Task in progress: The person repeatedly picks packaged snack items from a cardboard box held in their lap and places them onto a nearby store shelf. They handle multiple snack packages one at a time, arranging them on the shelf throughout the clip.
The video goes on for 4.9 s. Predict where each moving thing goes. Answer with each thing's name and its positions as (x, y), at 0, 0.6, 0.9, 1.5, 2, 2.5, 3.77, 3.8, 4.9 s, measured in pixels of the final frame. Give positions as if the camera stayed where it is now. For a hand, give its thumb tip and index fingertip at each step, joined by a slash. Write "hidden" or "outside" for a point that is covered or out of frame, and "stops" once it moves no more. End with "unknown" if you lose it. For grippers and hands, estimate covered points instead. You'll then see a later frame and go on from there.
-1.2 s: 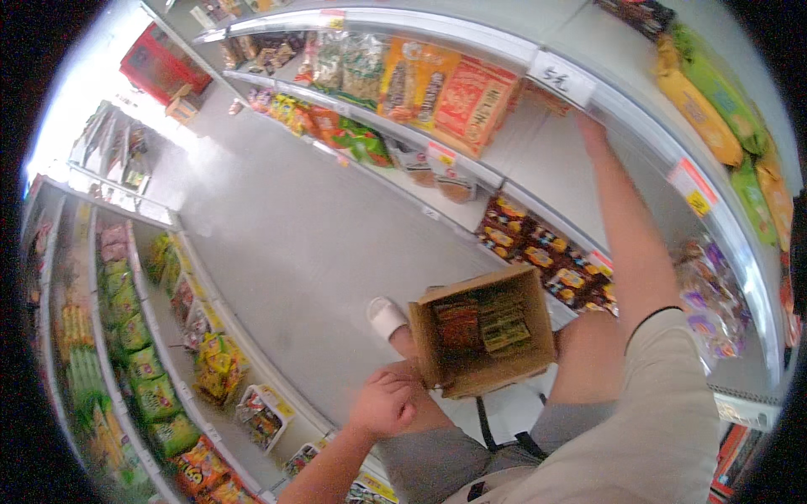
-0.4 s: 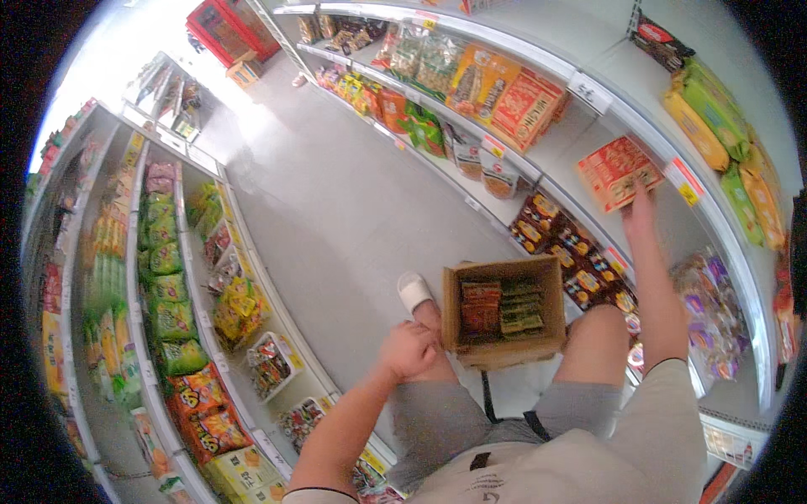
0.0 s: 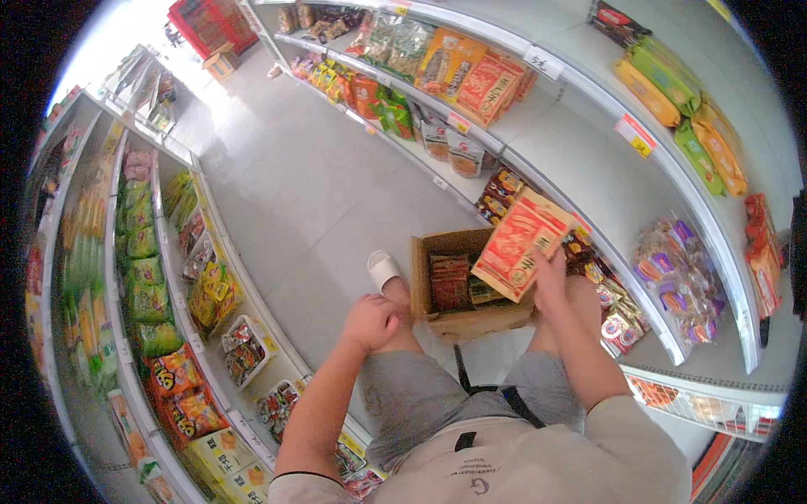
red and tan snack packet: (522, 243) (449, 269) (444, 282) (450, 280) (450, 280) (450, 280) (450, 280) (450, 280) hidden
red and tan snack packet: (489, 86) (489, 86) (489, 86) (489, 86) (489, 86) (489, 86) (517, 101) (517, 104) (455, 275)
left hand: (394, 318)/(394, 314) (399, 314)/(395, 311) (398, 312)/(396, 307) (404, 308)/(403, 304) (406, 304)/(403, 300) (391, 315)/(386, 312) (397, 306)/(395, 302) (397, 305)/(395, 301) (389, 305)/(391, 299)
right hand: (535, 247)/(542, 237) (456, 265)/(464, 255) (447, 282)/(456, 268) (471, 301)/(473, 302) (456, 305)/(459, 291) (456, 317)/(459, 307) (537, 98)/(535, 100) (541, 101)/(539, 102) (451, 274)/(458, 270)

